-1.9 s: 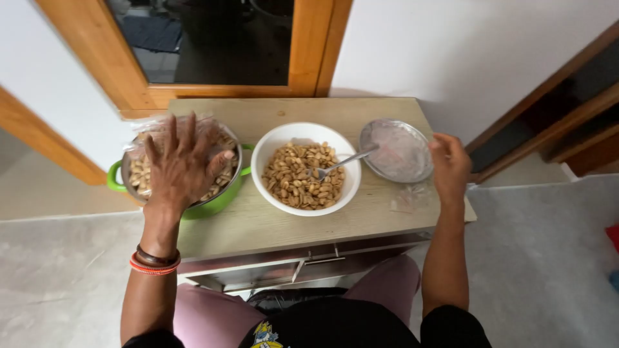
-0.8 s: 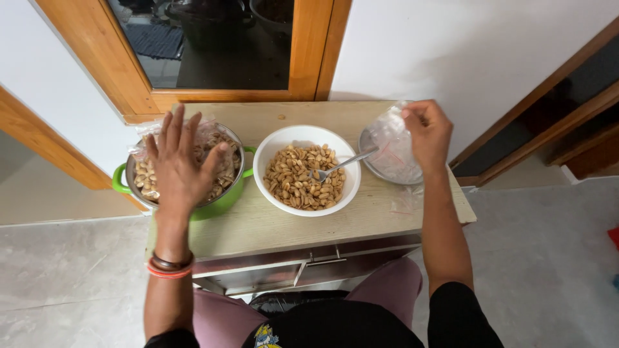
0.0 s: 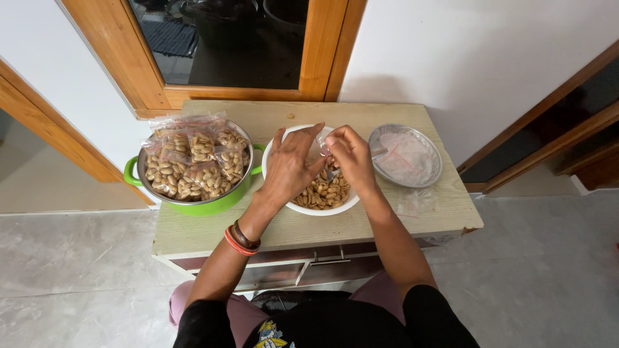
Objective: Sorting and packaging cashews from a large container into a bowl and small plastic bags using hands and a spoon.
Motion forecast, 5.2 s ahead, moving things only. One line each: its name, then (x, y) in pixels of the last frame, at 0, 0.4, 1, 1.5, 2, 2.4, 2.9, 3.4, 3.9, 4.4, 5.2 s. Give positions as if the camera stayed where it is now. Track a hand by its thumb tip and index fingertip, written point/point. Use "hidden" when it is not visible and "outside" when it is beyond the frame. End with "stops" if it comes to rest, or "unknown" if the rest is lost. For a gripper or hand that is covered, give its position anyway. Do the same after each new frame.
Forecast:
small clear zip bag: (323, 147) (326, 151) (323, 155) (321, 158) (324, 160) (319, 159) (322, 156) (322, 155) (317, 162) stops
left hand: (324, 160)/(321, 127) (324, 168)/(327, 130) (322, 169)/(325, 134) (327, 172)/(323, 138) (330, 178)/(330, 143) (323, 171)/(326, 144) (324, 169)/(322, 136) (320, 166)/(314, 161) (311, 156)/(310, 160) (313, 160)/(314, 158) (318, 169)/(319, 141)
right hand: (328, 140)/(328, 141) (326, 146)/(325, 148) (323, 151)/(324, 152) (323, 151)/(321, 152) (324, 154)/(329, 160) (317, 155)/(319, 159) (320, 154)/(325, 160) (322, 152)/(324, 153) (320, 160)/(316, 157) (317, 162)/(316, 152) (329, 155)/(316, 153)

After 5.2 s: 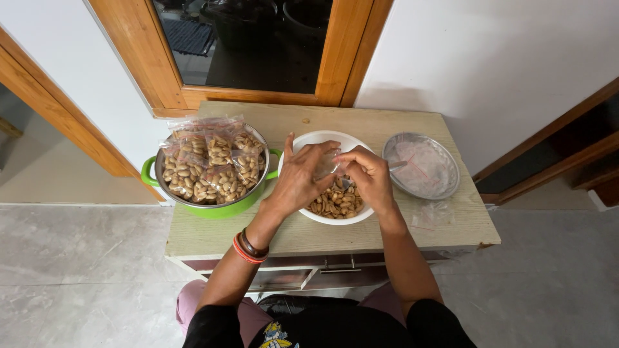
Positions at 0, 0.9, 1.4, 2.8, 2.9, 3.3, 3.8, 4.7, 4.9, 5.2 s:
metal spoon: (373, 172) (373, 172) (373, 172) (378, 162) (380, 164) (392, 152) (371, 149) (376, 150) (379, 148) (377, 140)
left hand: (333, 177)/(335, 148) (340, 175)/(331, 152) (340, 176)/(334, 154) (335, 177)/(326, 152) (334, 178)/(326, 152) (332, 179)/(324, 154) (330, 185)/(325, 159) (331, 186)/(322, 160) (330, 189)/(323, 164) (336, 183)/(330, 156)
right hand: (345, 163)/(332, 161) (351, 160)/(340, 152) (352, 166)/(340, 168) (405, 152)/(395, 156) (405, 151)/(397, 157) (428, 135)/(420, 141) (398, 127)/(391, 135) (408, 128)/(400, 137) (409, 124)/(400, 134) (403, 110)/(395, 123)

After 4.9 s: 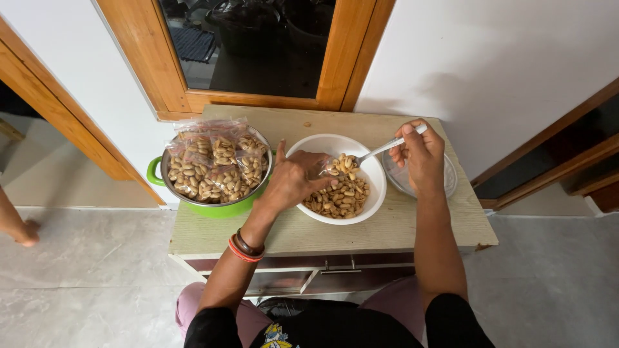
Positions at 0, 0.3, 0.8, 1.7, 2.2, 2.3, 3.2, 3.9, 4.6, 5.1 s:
metal spoon: (379, 149) (377, 140) (384, 134) (381, 154) (384, 154) (390, 146) (373, 135) (370, 171) (380, 167) (365, 179)
left hand: (331, 188)/(325, 164) (337, 182)/(331, 156) (340, 173)/(337, 141) (332, 171)/(327, 141) (332, 173)/(328, 140) (332, 173)/(328, 140) (327, 172)/(323, 135) (326, 170)/(323, 137) (329, 171)/(325, 136) (327, 176)/(326, 141)
right hand: (408, 126)/(399, 135) (403, 111)/(394, 124) (413, 117)/(401, 124) (406, 143)/(397, 147) (413, 133)/(403, 141) (424, 124)/(413, 133) (407, 127)/(393, 133) (394, 151)/(385, 160) (416, 160)/(405, 163) (404, 157)/(408, 150)

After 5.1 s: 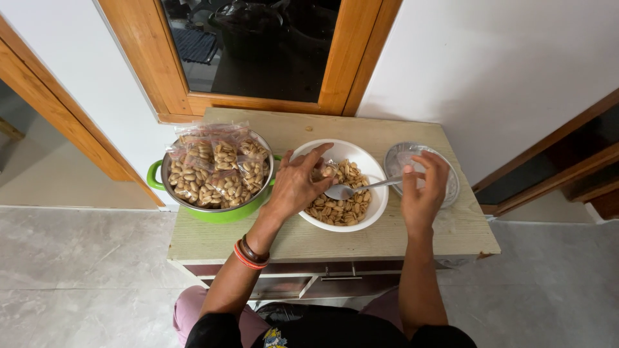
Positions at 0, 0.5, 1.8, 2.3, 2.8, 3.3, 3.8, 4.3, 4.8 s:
left hand: (331, 182)/(330, 147) (336, 188)/(332, 145) (334, 175)/(334, 165) stops
right hand: (410, 164)/(413, 157) (345, 163)/(344, 163) (334, 178)/(336, 165) (336, 179)/(333, 172) (337, 176)/(336, 170) (336, 176)/(335, 169) (338, 176)/(338, 170) (335, 174)/(335, 169) (332, 177)/(331, 166)

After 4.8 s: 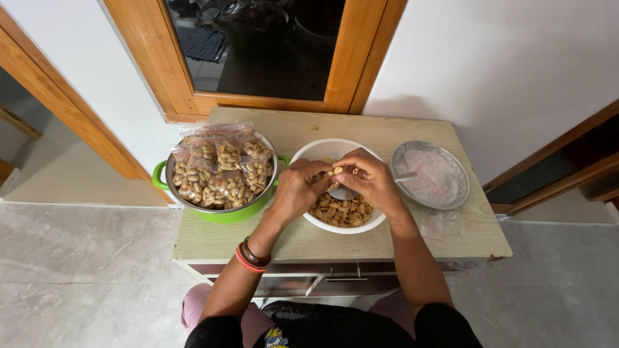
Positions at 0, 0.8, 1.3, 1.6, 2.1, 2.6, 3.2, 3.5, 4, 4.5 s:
small clear zip bag: (337, 174) (336, 173) (333, 171) (336, 173) (334, 176) (335, 177) (334, 181) (338, 173) (317, 201) (308, 206)
left hand: (338, 176)/(335, 167) (336, 173)/(337, 159) (333, 180)/(333, 151) (336, 177)/(332, 153) (334, 177)/(332, 161) (336, 178)/(334, 165) (331, 173)/(329, 163) (341, 188)/(336, 168) (323, 218)/(315, 187) (301, 223)/(291, 200)
right hand: (335, 176)/(333, 166) (334, 185)/(336, 154) (336, 184)/(339, 149) (339, 180)/(338, 163) (338, 179)/(338, 168) (337, 177)/(336, 168) (335, 182)/(334, 173) (341, 175)/(344, 170) (319, 197)/(321, 172) (310, 195)/(312, 201)

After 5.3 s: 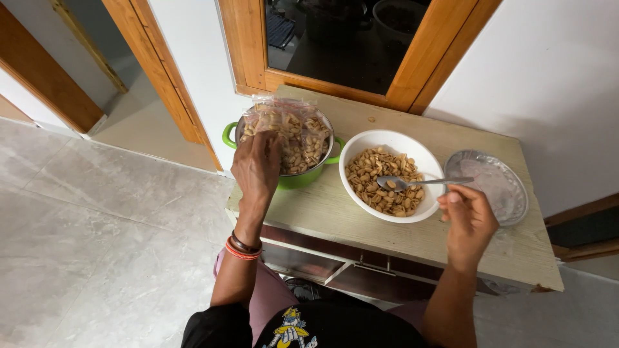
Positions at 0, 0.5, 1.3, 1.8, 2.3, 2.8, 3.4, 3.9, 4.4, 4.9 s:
metal spoon: (423, 183) (423, 183) (420, 184) (436, 166) (434, 174) (428, 179) stops
small clear zip bag: hidden hidden hidden hidden hidden hidden (475, 176) (504, 173) (424, 154) (399, 163)
left hand: (279, 140)/(274, 138) (296, 118)/(289, 91) (320, 135)/(305, 116) (320, 134)/(304, 117) (319, 135)/(305, 117) (320, 133)/(305, 116) (319, 133)/(305, 116) (310, 120)/(300, 103) (403, 175)/(404, 131) (403, 173)/(403, 132)
right hand: (454, 193)/(452, 187) (488, 209)/(485, 206) (462, 180)/(459, 170) (454, 177)/(448, 172) (473, 182)/(461, 179) (527, 163)/(529, 157) (475, 177)/(475, 171) (522, 159)/(526, 156) (443, 155)/(448, 155) (406, 164)/(412, 166)

